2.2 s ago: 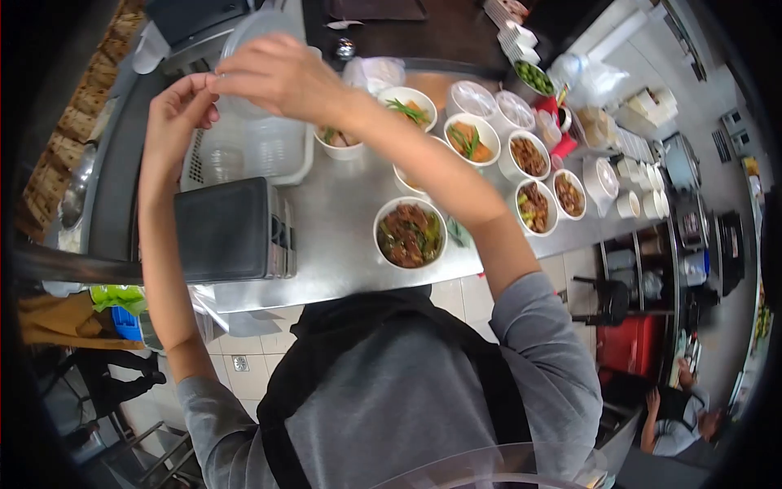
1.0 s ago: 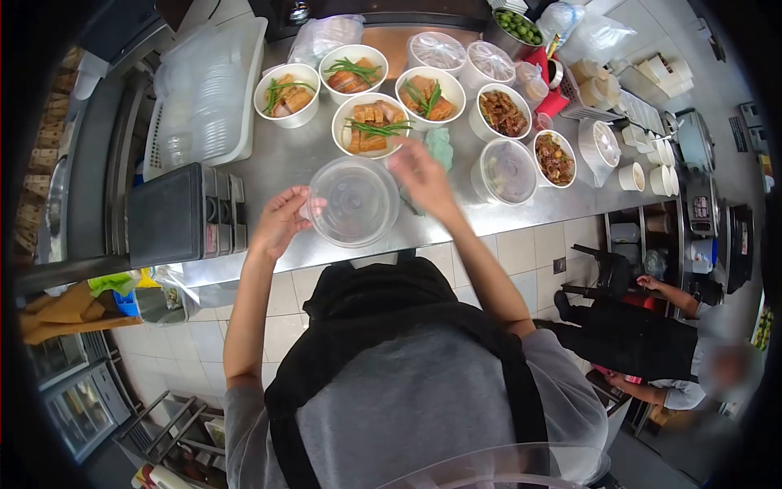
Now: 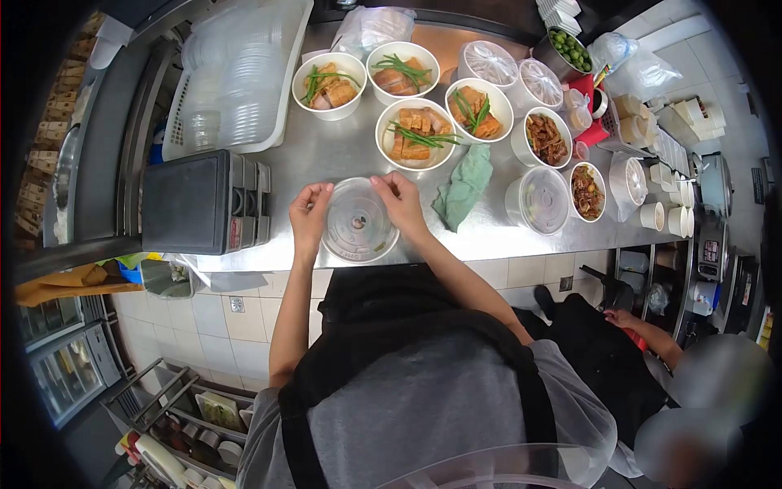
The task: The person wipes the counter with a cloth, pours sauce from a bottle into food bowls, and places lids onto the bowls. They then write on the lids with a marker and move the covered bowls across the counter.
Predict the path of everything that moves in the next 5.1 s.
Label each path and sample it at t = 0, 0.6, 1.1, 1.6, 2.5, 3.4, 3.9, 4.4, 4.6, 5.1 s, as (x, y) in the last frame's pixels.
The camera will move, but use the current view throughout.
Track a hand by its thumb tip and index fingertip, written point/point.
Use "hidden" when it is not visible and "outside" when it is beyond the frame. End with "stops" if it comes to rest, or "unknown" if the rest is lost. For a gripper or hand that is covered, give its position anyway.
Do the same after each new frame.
clear round plastic lid: (359, 219) (313, 181) stops
clear round plastic lid: (544, 200) (544, 200) (544, 200) (544, 200) (544, 200) (544, 200) (539, 201) (530, 213) stops
white paper bowl of stir-fried meat: (538, 202) (538, 202) (538, 202) (538, 202) (538, 202) (538, 202) (536, 203) (526, 215) stops
left hand: (330, 187)/(330, 187) (309, 195)/(299, 176) (597, 168)/(599, 170) (606, 125)/(601, 135) (308, 168)/(294, 162) (303, 244)/(278, 233) (528, 170)/(521, 155) (521, 184)/(518, 180) (515, 176)/(513, 178) (518, 173)/(516, 171)
right hand: (374, 181)/(378, 188) (424, 184)/(428, 170) (607, 129)/(616, 127) (635, 214)/(645, 211) (428, 229)/(422, 229) (371, 203)/(362, 193) (546, 209)/(559, 184) (555, 213)/(568, 196) (554, 193)/(536, 190) (550, 198)/(536, 195)

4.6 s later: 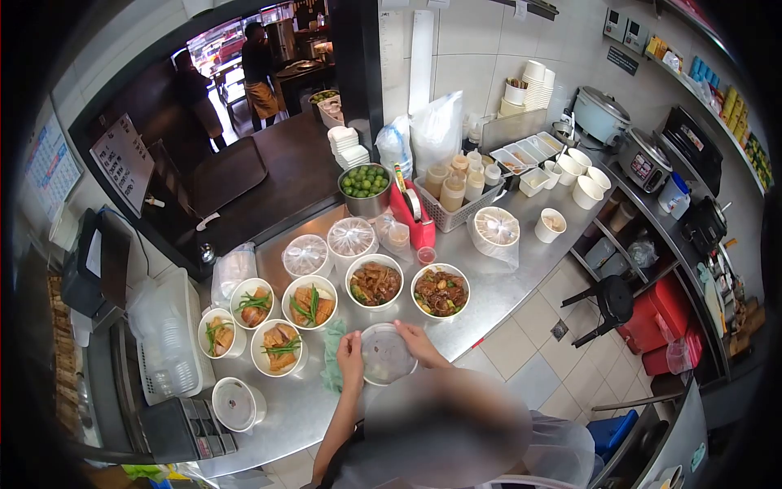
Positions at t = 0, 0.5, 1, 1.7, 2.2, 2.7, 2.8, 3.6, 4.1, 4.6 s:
clear round plastic lid: (387, 353) (386, 350) (386, 337) (386, 337) (386, 337) (386, 340) (388, 341) (375, 344) stops
white paper bowl of stir-fried meat: (387, 356) (386, 353) (387, 339) (387, 339) (387, 339) (388, 342) (389, 343) (376, 346) stops
yellow marker: (400, 178) (400, 178) (400, 178) (400, 178) (400, 178) (400, 178) (400, 178) (400, 178) (404, 174) (262, 356)
left hand: (356, 334)/(360, 335) (356, 331)/(357, 329) (421, 259)/(422, 257) (430, 223)/(428, 224) (415, 218)/(415, 214) (352, 335)/(340, 334) (354, 338)/(342, 337) (361, 373)/(362, 363) (337, 385)/(331, 375) (280, 396)/(298, 407)
right hand: (396, 323)/(388, 328) (401, 326)/(394, 330) (427, 216)/(433, 208) (497, 288)/(503, 283) (482, 309)/(479, 308) (424, 338)/(420, 337) (420, 340)/(416, 339) (413, 333)/(418, 336) (397, 164)/(399, 163) (249, 344)/(256, 371)

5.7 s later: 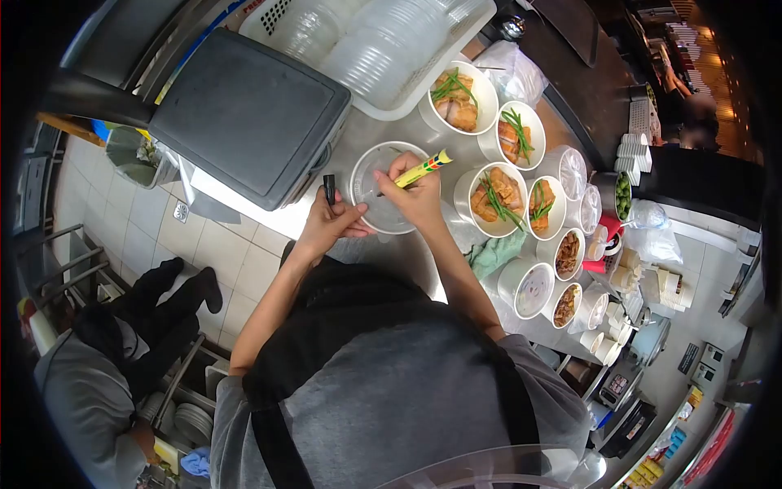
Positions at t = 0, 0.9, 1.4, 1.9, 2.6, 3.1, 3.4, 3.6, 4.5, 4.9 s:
yellow marker: (418, 172) (424, 172) (432, 169) (436, 167) (439, 167) (448, 163) (451, 161) (453, 162) (580, 290) (571, 306)
black marker cap: (330, 188) (330, 189) (330, 188) (330, 189) (329, 190) (330, 188) (330, 188) (330, 189) (432, 246) (518, 275)
left hand: (361, 205)/(342, 195) (361, 204)/(341, 199) (362, 203)/(340, 199) (361, 204)/(341, 199) (361, 204)/(341, 199) (363, 203)/(342, 199) (362, 204)/(341, 198) (362, 204)/(341, 198) (445, 269)/(438, 252) (523, 297)/(515, 282)
right hand: (377, 178)/(396, 184) (384, 172)/(398, 180) (395, 168)/(408, 178) (398, 167)/(413, 175) (405, 162)/(418, 173) (411, 161)/(425, 169) (415, 158)/(427, 169) (417, 157)/(429, 169) (577, 275)/(574, 275) (563, 294)/(561, 296)

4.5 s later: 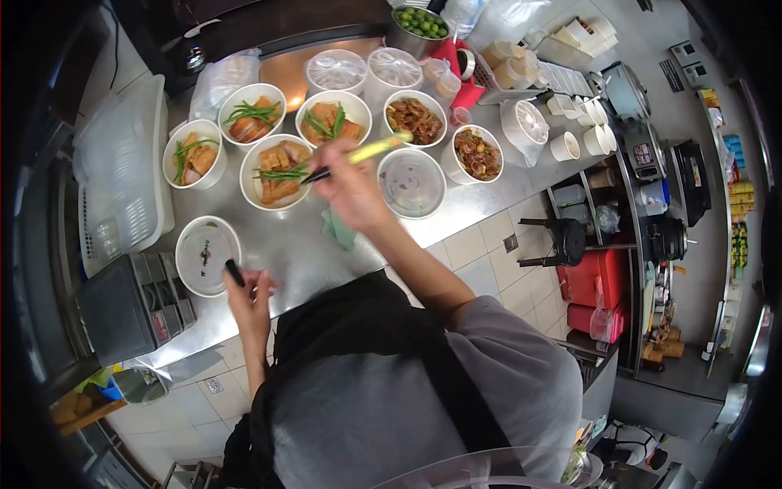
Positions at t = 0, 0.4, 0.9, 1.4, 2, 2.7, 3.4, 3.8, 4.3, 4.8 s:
yellow marker: (360, 154) (449, 156) (427, 155) (426, 153) (430, 148) (434, 144) (433, 145) (439, 140) stops
black marker cap: (235, 273) (362, 196) (362, 198) (361, 197) (363, 198) (362, 197) (362, 197) (362, 197) (361, 198) (361, 185)
left hand: (264, 273)/(249, 269) (394, 203)/(371, 202) (397, 203)/(370, 203) (395, 203)/(370, 202) (395, 204)/(370, 202) (395, 204)/(370, 202) (394, 204)/(370, 203) (393, 204)/(370, 203) (394, 204)/(370, 203) (387, 192)/(365, 189)
right hand: (331, 151)/(330, 155) (421, 158)/(425, 161) (405, 170)/(418, 168) (404, 168)/(415, 167) (408, 162)/(420, 162) (413, 161)/(423, 160) (414, 159)/(423, 158) (419, 151)/(429, 153) stops

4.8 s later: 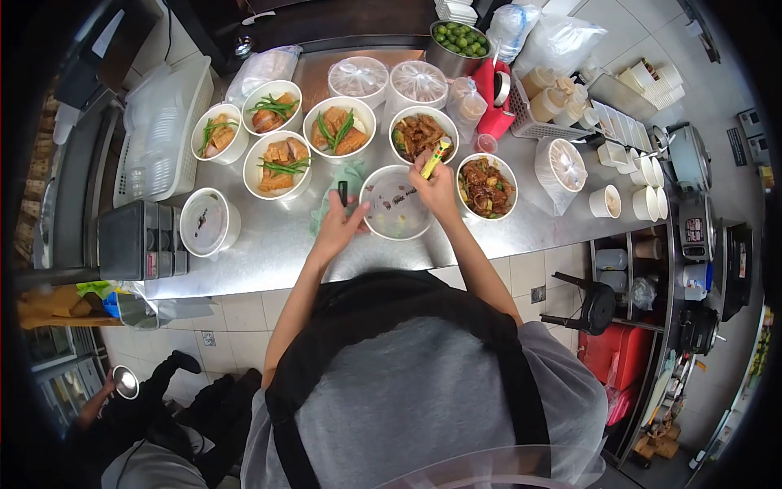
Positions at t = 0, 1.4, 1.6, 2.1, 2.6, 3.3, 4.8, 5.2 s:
clear round plastic lid: (397, 202) (181, 217) stops
white paper bowl of stir-fried meat: (397, 204) (192, 219) stops
clear round plastic lid: hidden hidden hidden hidden hidden hidden (220, 78) (504, 176)
yellow marker: (433, 161) (369, 148) (354, 152) (357, 166) (690, 290) (531, 206) (406, 195) (406, 195)
black marker cap: (343, 193) (284, 218) (311, 215) (332, 218) (592, 224) (473, 184) (425, 214) (425, 214)
left hand: (367, 205)/(348, 198) (290, 228)/(275, 220) (315, 228)/(300, 222) (343, 224)/(331, 225) (349, 216)/(338, 209) (164, 121)/(170, 117) (184, 77)/(185, 64) (449, 171)/(447, 164)
right hand: (412, 171)/(420, 172) (344, 150)/(402, 99) (326, 162)/(378, 107) (344, 160)/(375, 119) (734, 352)/(738, 348) unknown

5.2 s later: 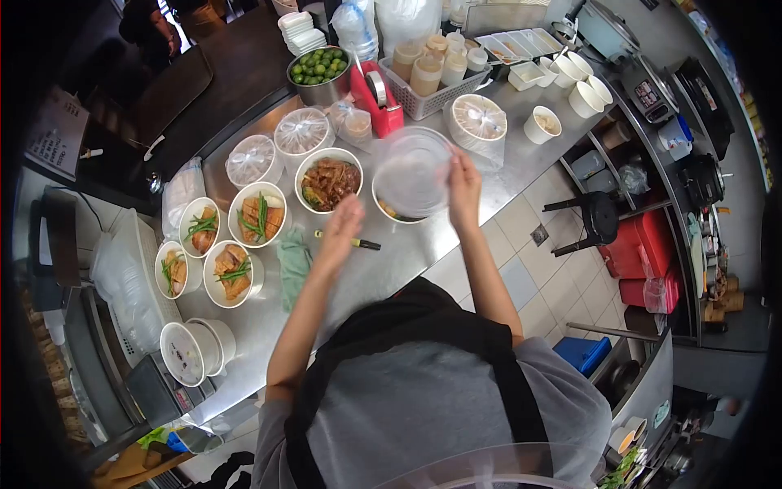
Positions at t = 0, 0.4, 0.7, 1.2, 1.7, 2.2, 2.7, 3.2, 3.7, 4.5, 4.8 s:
white paper bowl of stir-fried meat: (404, 196) (409, 191) (416, 191) (441, 164) (440, 161) (448, 161) stops
white paper bowl of stir-fried meat: (329, 182) (329, 182) (329, 182) (329, 182) (329, 182) (329, 182) (329, 182) (343, 185) (348, 190) (368, 200) (368, 200)
clear round plastic lid: (413, 172) (409, 189) (416, 189) (448, 157) stops
clear round plastic lid: hidden hidden hidden hidden hidden (164, 221) (342, 182) (343, 181) (348, 186) (367, 198) (367, 198)
green cloth: (293, 267) (293, 267) (293, 267) (293, 267) (293, 267) (293, 267) (293, 267) (289, 255) (282, 247) stops
left hand: (353, 206)/(354, 196) (376, 177)/(379, 176) (385, 171)/(383, 169) (166, 251)/(158, 237) (123, 308)/(118, 302) (129, 225)/(124, 212) (305, 169)/(304, 164) (311, 170)/(311, 161) (316, 175)/(308, 168) (328, 185)/(312, 182) (373, 125)/(377, 123)
right hand: (452, 159)/(445, 148) (434, 172)/(435, 157) (398, 199)/(400, 161) (432, 163)/(433, 133) (434, 157)/(440, 127) (368, 167)/(367, 153) (372, 172)/(371, 153) (298, 282)/(294, 270) (360, 195)/(363, 193) (377, 143)/(382, 130) (397, 100)/(405, 90)

